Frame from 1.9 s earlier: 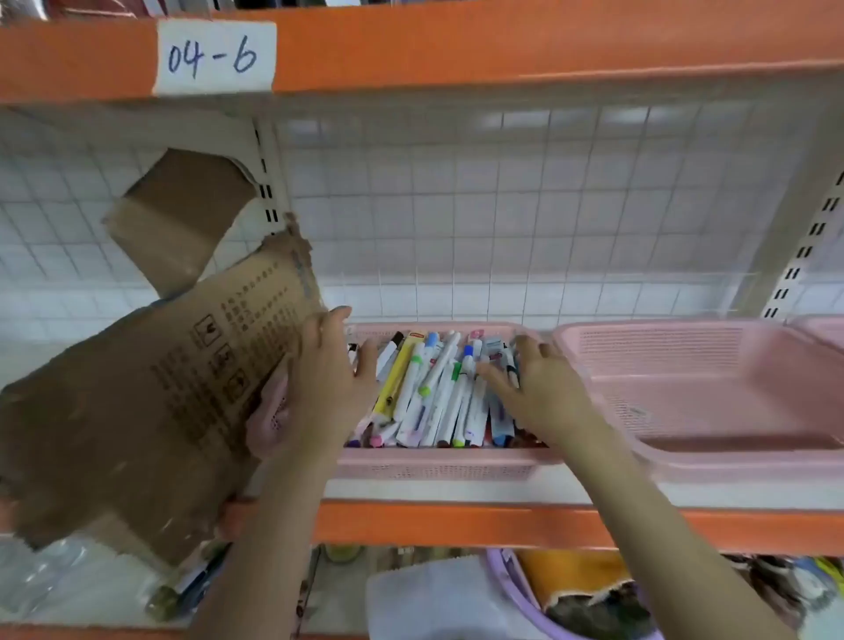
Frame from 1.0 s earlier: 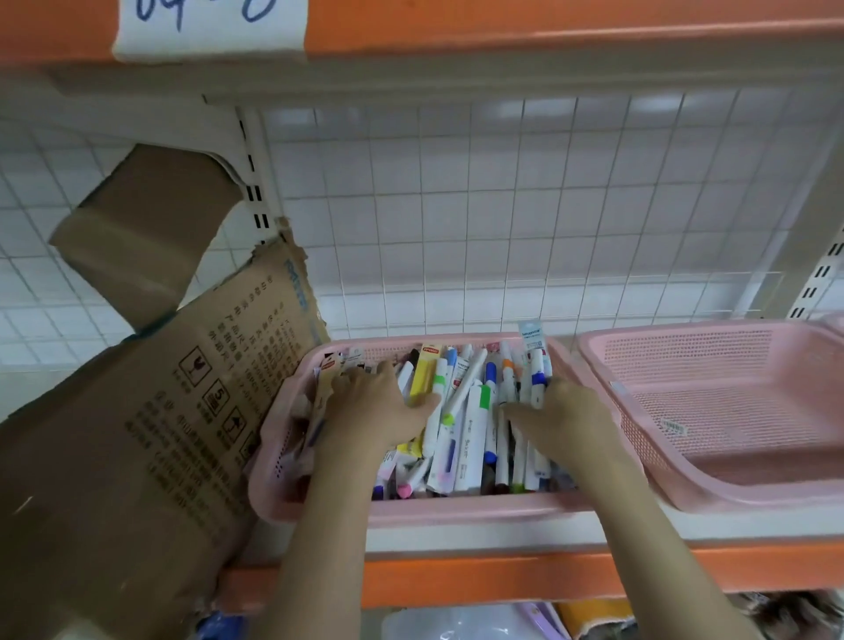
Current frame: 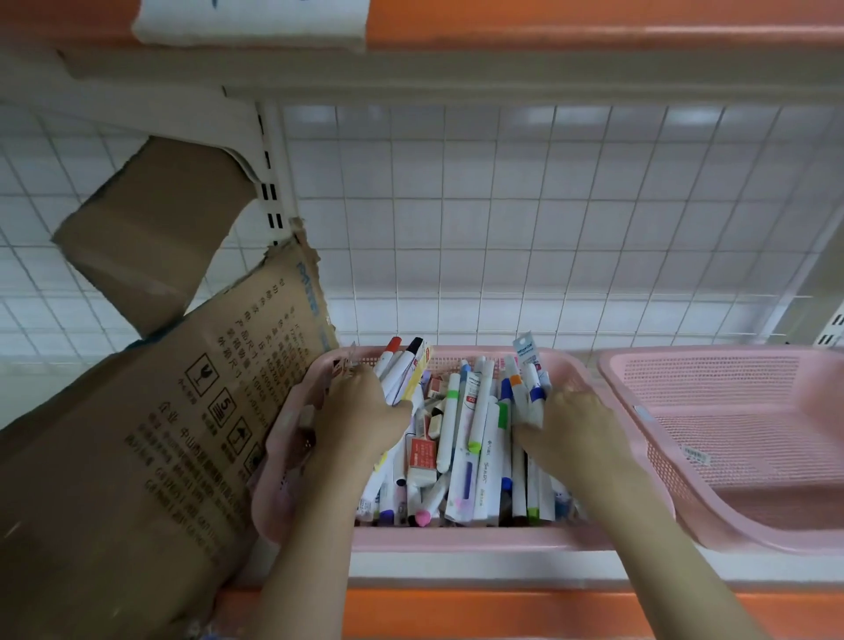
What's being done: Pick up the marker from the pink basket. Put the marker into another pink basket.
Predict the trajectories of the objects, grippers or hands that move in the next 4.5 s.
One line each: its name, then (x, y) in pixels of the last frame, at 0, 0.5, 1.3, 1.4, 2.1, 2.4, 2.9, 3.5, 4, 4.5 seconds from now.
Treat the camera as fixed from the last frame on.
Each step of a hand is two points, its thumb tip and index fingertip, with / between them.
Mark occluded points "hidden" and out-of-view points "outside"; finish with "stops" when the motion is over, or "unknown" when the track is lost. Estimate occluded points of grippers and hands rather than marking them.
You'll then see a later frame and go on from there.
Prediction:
bunch of white markers with red, black and blue caps: (393, 383) (392, 352) (448, 323) (478, 331) (781, 347) outside outside outside outside outside
bunch of white markers with orange, green and blue bands: (531, 442) (535, 444) (584, 402) (649, 401) outside outside outside outside outside outside
bunch of yellow and pink pen refill packets: (407, 396) (410, 341) hidden hidden outside outside outside outside outside outside
bunch of light blue pen refill packets: (530, 366) (526, 369) (586, 322) (666, 301) outside outside outside outside outside outside
left hand: (399, 396)/(374, 386) (404, 365)/(375, 347) (450, 369)/(415, 317) (481, 379)/(446, 325) (814, 390)/(765, 342) outside outside outside outside outside
right hand: (516, 407)/(538, 402) (518, 427)/(539, 399) (552, 391)/(573, 377) (606, 379)/(631, 366) outside outside outside outside outside outside

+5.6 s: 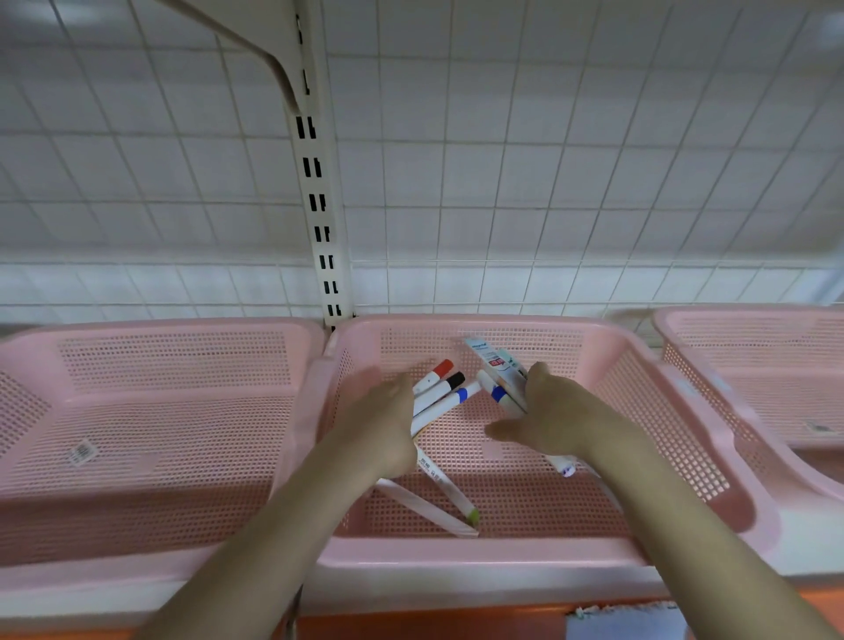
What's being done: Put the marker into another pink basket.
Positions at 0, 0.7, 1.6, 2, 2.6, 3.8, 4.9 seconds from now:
bunch of white markers with red, black and blue caps: (430, 400) (436, 419) (394, 335) (361, 311) (345, 305) (447, 397) (426, 366)
bunch of white markers with orange, green and blue bands: (501, 442) (506, 456) (499, 460) (456, 472) (455, 465) (514, 461) (510, 462)
bunch of yellow and pink pen refill packets: hidden hidden (390, 346) (357, 318) (343, 313) (382, 470) (371, 469)
bunch of light blue pen refill packets: (504, 368) (515, 369) (456, 380) (414, 421) (405, 389) (565, 402) (599, 407)
left hand: (399, 438)/(405, 404) (391, 418)/(413, 414) (399, 367)/(392, 367) (371, 347)/(363, 352) (356, 343)/(350, 348) (416, 428)/(412, 424) (415, 396)/(407, 395)
right hand: (479, 425)/(517, 392) (520, 395)/(521, 401) (463, 406)/(480, 407) (411, 467)/(434, 440) (408, 405)/(433, 421) (526, 383)/(548, 416) (550, 387)/(573, 393)

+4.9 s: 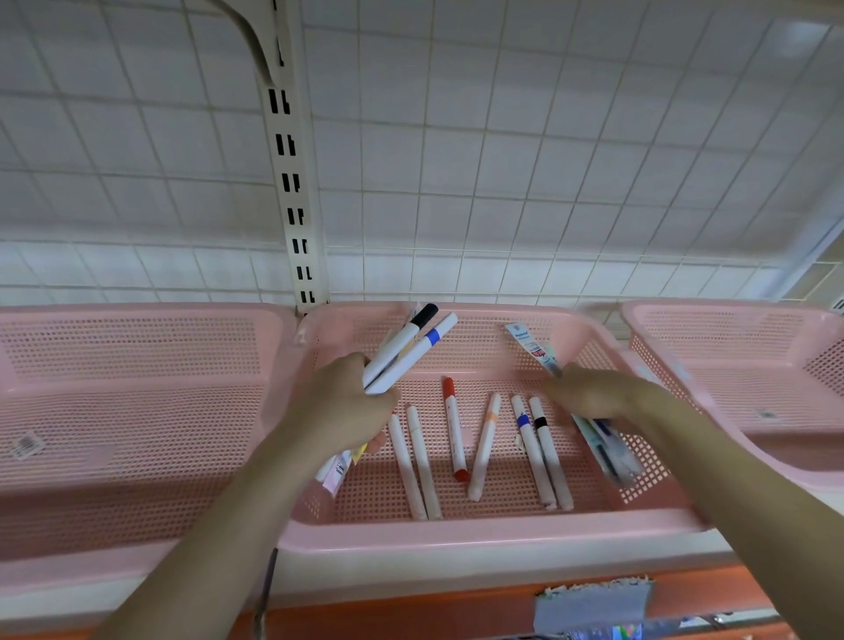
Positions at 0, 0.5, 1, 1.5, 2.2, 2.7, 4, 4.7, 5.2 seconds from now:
bunch of white markers with red, black and blue caps: (402, 354) (399, 353) (385, 334) (338, 310) (278, 300) (241, 304) (432, 343) (454, 463) (464, 470)
bunch of white markers with orange, green and blue bands: (484, 449) (484, 449) (484, 449) (445, 459) (393, 450) (386, 459) (397, 476) stops
bunch of yellow and pink pen refill packets: (346, 458) (342, 459) (333, 451) (299, 437) (254, 446) (228, 458) (395, 359) (362, 332) (395, 353)
bunch of light blue pen refill packets: (570, 396) (578, 405) (550, 389) (455, 413) (403, 364) (354, 368) (493, 323) (447, 386) (478, 299)
left hand: (391, 384)/(383, 383) (387, 386)/(382, 384) (381, 366)/(375, 367) (345, 344)/(338, 344) (302, 341)/(298, 340) (278, 344)/(275, 346) (390, 367)/(383, 340) (378, 348)/(352, 333) (406, 373)/(396, 355)
right hand: (524, 377)/(545, 382) (542, 390)/(545, 387) (520, 397)/(555, 422) (442, 420)/(469, 388) (396, 388)/(414, 392) (371, 377)/(376, 392) (464, 284)/(464, 307) (428, 401)/(444, 410) (460, 296)/(473, 339)

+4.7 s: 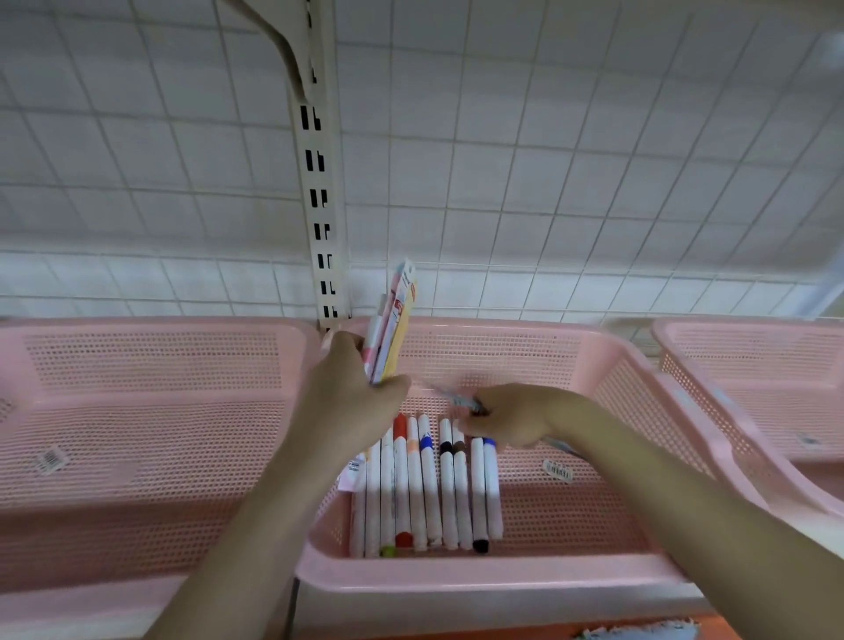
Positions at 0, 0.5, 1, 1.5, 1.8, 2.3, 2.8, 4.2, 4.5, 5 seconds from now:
bunch of yellow and pink pen refill packets: (388, 350) (421, 371) (452, 387) (465, 389) (588, 387) (612, 435) (609, 435) (546, 377) (208, 333) outside
bunch of light blue pen refill packets: (472, 405) (506, 316) (514, 363) (534, 341) (579, 272) (579, 315) (558, 324) (541, 246) (316, 210) (70, 395)
left hand: (404, 367)/(377, 351) (432, 393)/(422, 373) (483, 381)/(449, 416) (420, 352)/(410, 399) (459, 356)/(457, 353) (529, 439)/(513, 432) (533, 458)/(491, 416) (523, 362)/(475, 306) (283, 354)/(253, 381) outside
right hand: (452, 420)/(470, 430) (488, 314)/(501, 357) (472, 343)/(483, 373) (501, 299)/(506, 325) (574, 285)/(591, 307) (577, 332)/(594, 342) (562, 339)/(584, 349) (524, 266)/(552, 293) (264, 206)/(303, 255) (67, 378)/(52, 382)

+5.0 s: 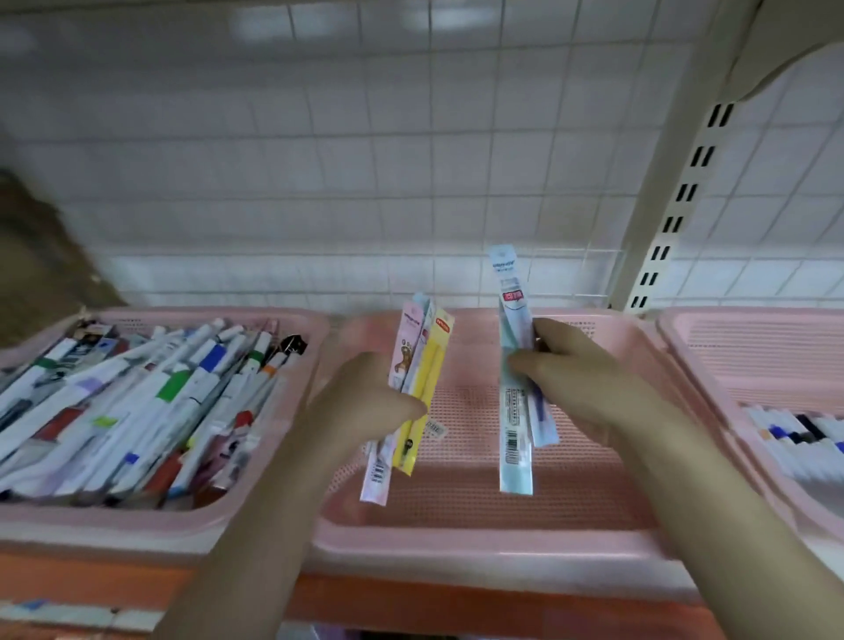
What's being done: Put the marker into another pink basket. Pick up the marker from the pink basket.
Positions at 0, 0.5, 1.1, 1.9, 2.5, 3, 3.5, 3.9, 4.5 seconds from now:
bunch of yellow and pink pen refill packets: (406, 393) (403, 441) (333, 343) (391, 404) (393, 441) (401, 449) (401, 458) (394, 460) (394, 460)
bunch of light blue pen refill packets: (518, 376) (507, 403) (457, 419) (492, 394) (448, 460) (449, 453) (451, 454) (470, 444) (470, 444)
bunch of white markers with green and lilac bands: (72, 396) (72, 396) (72, 396) (72, 396) (72, 396) (72, 396) (72, 396) (72, 396) (71, 373)
left hand: (423, 406)/(417, 393) (410, 474)/(378, 437) (345, 307)/(345, 338) (402, 388)/(410, 365) (410, 389)/(384, 412) (400, 402)/(398, 394) (400, 402)/(385, 394) (182, 353)/(191, 363) (75, 402)/(76, 378)
right hand: (510, 361)/(506, 365) (506, 397)/(528, 403) (460, 408)/(462, 420) (474, 368)/(492, 408) (459, 458)/(467, 446) (486, 437)/(479, 419) (463, 455)/(448, 452) (380, 383)/(370, 379) (147, 395)/(215, 372)

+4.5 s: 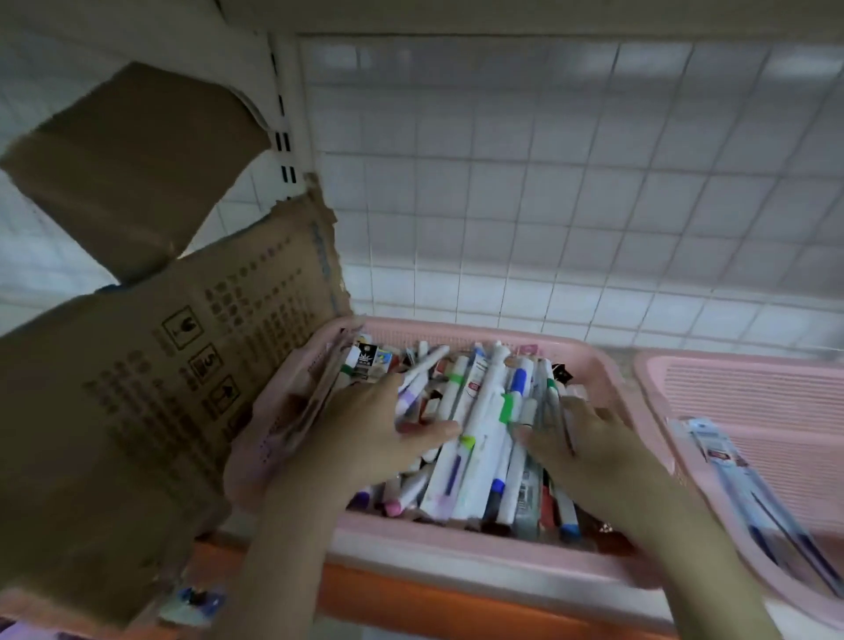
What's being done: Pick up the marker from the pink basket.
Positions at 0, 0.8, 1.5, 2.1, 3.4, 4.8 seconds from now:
bunch of white markers with green and lilac bands: (413, 385) (426, 386) (425, 393) (428, 394) (440, 381) (443, 370)
bunch of white markers with blue and green caps: (504, 422) (507, 423) (511, 422) (515, 419) (519, 414) (550, 344)
left hand: (460, 420)/(414, 390) (446, 430)/(421, 370) (435, 417)/(404, 381) (427, 409)/(404, 386) (422, 403)/(407, 358) (424, 393)/(424, 347)
right hand: (514, 419)/(541, 399) (504, 446)/(538, 412) (485, 404)/(526, 425) (501, 430)/(515, 433) (499, 415)/(531, 432) (507, 331)/(538, 372)

